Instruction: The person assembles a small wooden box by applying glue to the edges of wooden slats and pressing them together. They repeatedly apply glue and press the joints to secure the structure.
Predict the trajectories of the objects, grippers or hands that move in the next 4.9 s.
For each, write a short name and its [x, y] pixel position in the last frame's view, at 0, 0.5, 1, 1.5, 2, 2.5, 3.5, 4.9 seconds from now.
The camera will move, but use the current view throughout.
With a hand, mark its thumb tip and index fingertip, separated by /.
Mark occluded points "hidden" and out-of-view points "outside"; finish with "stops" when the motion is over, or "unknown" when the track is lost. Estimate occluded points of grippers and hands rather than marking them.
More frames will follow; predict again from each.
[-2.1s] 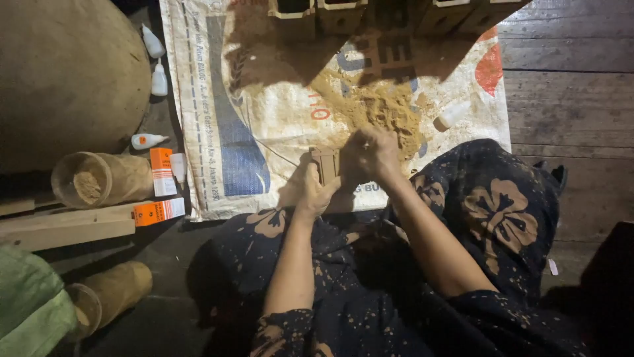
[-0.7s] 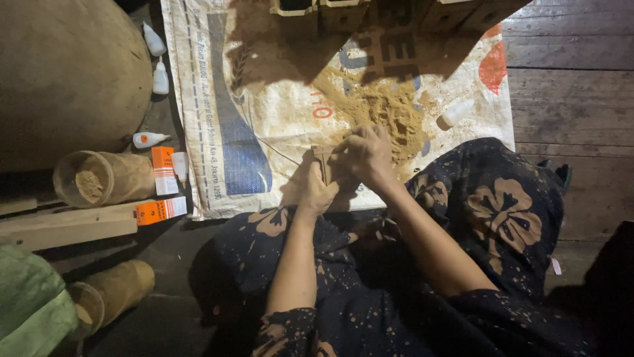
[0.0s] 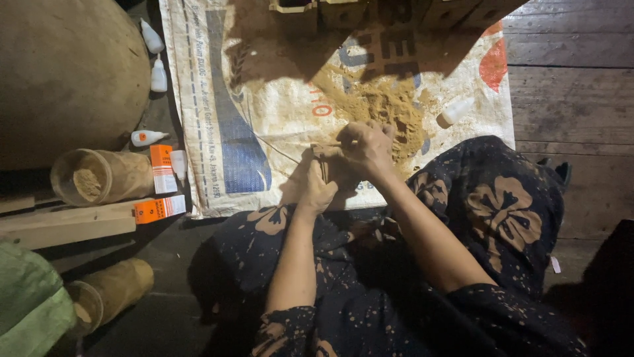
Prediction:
left hand: [330, 185]/[330, 168] [341, 183]/[329, 168] [350, 178]/[327, 167] [327, 187]/[325, 155] [336, 182]/[330, 162] [351, 177]/[329, 168] [350, 179]/[329, 165] [333, 182]/[325, 167]
right hand: [337, 147]/[345, 144] [355, 132]/[352, 124] [387, 131]/[391, 131] [329, 142]/[334, 137] [337, 137]/[339, 133] [393, 134]/[393, 132] [350, 134]/[355, 131] [344, 145]/[339, 127]

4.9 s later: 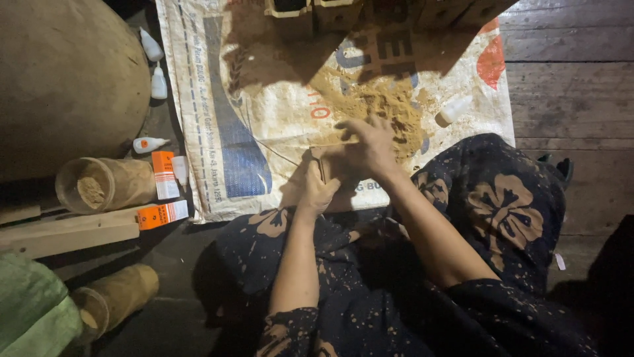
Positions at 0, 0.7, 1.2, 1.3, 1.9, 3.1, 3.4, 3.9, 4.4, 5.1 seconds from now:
left hand: [334, 183]/[325, 169] [348, 178]/[327, 168] [350, 177]/[328, 170] [347, 181]/[329, 168] [350, 179]/[329, 167] [350, 177]/[328, 168] [351, 178]/[329, 168] [336, 182]/[324, 168] [347, 184]/[332, 164] [335, 183]/[332, 170]
right hand: [344, 146]/[338, 129] [400, 133]/[399, 134] [360, 140]/[357, 135] [348, 147]/[347, 137] [396, 138]/[399, 136] [353, 133]/[356, 132] [394, 137]/[399, 135] [344, 152]/[347, 148] [378, 122]/[377, 122] [337, 151]/[338, 148]

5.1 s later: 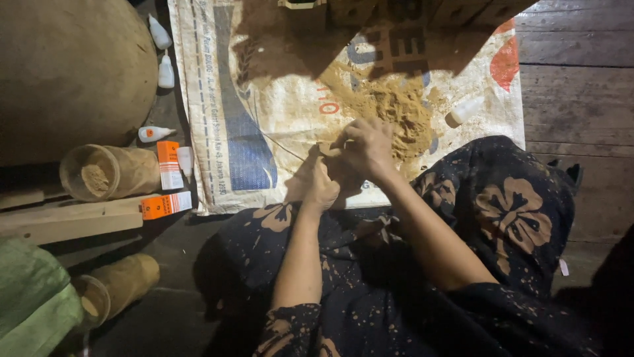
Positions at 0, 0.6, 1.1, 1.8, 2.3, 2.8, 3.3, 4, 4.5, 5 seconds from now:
small slotted wooden box: [340, 162] [350, 158] [351, 158] [342, 159] [352, 157] stops
white plastic glue bottle: [465, 111] [465, 111] [465, 111] [465, 111] [465, 111] [465, 111] [465, 111] [466, 116] [463, 114] [373, 153]
left hand: [341, 179]/[338, 166] [361, 177]/[337, 165] [356, 175]/[335, 163] [340, 182]/[334, 159] [355, 176]/[335, 160] [356, 172]/[336, 159] [355, 175]/[335, 160] [361, 176]/[339, 161] [344, 169]/[335, 164] [326, 166]/[340, 161]
right hand: [344, 147]/[345, 144] [378, 122]/[375, 121] [396, 135]/[399, 130] [341, 133]/[341, 131] [407, 133]/[410, 133] [383, 133]/[384, 129] [363, 151]/[369, 132] [463, 107]/[482, 109] [457, 112]/[467, 114] [370, 162]/[372, 147]

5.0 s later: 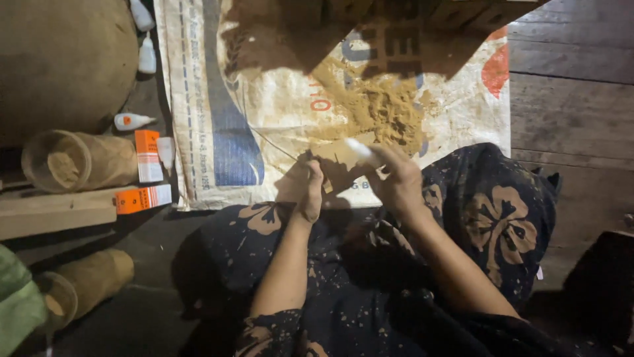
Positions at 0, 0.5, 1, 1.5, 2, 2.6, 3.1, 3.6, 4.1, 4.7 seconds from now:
white plastic glue bottle: [367, 156] [337, 166] [332, 169] [331, 171] [331, 170] [335, 168] [340, 167] [348, 165] [356, 164] [364, 162]
left hand: [315, 165]/[330, 161] [297, 160]/[316, 145] [310, 158]/[325, 147] [310, 166]/[326, 143] [306, 167]/[319, 141] [300, 159]/[315, 140] [296, 165]/[318, 141] [302, 168]/[332, 139] [299, 165]/[329, 139] [299, 166]/[325, 142]
right hand: [361, 164]/[364, 149] [348, 170]/[346, 164] [346, 173]/[340, 169] [339, 176]/[336, 171] [342, 176]/[338, 170] [344, 175]/[340, 169] [346, 173]/[344, 167] [358, 168]/[355, 166] [363, 168]/[360, 164] [374, 168]/[371, 162]

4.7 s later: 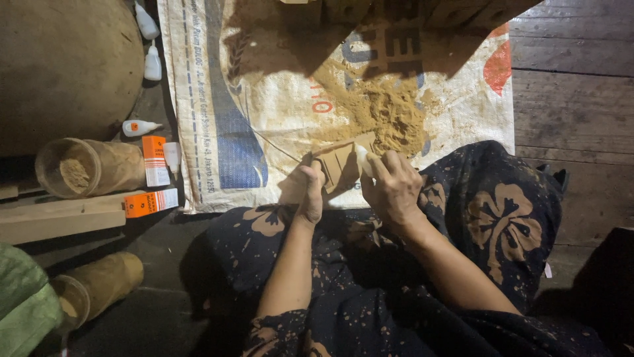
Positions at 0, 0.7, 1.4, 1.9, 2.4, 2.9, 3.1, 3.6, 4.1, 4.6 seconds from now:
small slotted wooden box: [343, 161] [343, 160] [343, 160] [343, 159] [344, 156] [306, 123] [295, 123] [301, 115] [307, 112] [317, 116]
white plastic glue bottle: [365, 162] [371, 158] [378, 156] [405, 143] [455, 124] [454, 114] [459, 111] stops
left hand: [301, 167]/[326, 142] [302, 171]/[320, 151] [304, 167]/[322, 149] [310, 161]/[328, 142] [338, 187]/[322, 161] [326, 151]/[298, 140] [311, 149]/[289, 126] [298, 126]/[275, 105] [295, 110]/[289, 108] [312, 116]/[303, 120]
right hand: [376, 168]/[372, 162] [379, 165]/[376, 156] [387, 162]/[386, 158] [403, 149]/[410, 145] [455, 121]/[464, 115] [446, 128]/[461, 115] [460, 140]/[492, 116] [343, 147]/[352, 124] [386, 122]/[396, 107] [384, 133]/[383, 128]

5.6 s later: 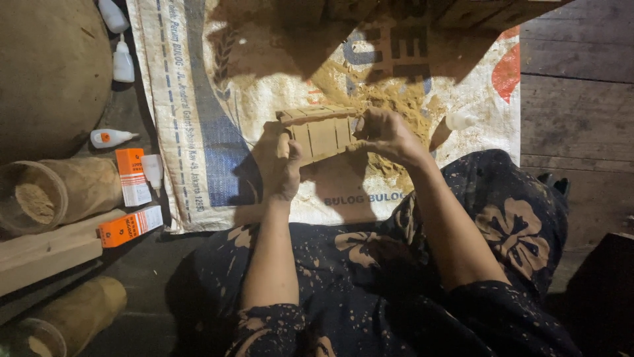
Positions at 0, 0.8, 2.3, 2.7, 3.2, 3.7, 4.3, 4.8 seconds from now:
left hand: [294, 148]/[294, 151] [317, 145]/[292, 141] [296, 148]/[290, 127] [287, 142]/[300, 127] [291, 141]/[302, 121] [289, 138]/[301, 120] [289, 141]/[302, 125] [286, 139]/[300, 126]
right hand: [356, 148]/[358, 134] [361, 142]/[361, 128] [389, 134]/[387, 128] [352, 140]/[358, 147] [312, 170]/[316, 147] [322, 169]/[326, 151] [301, 177]/[303, 153] [383, 141]/[380, 142]

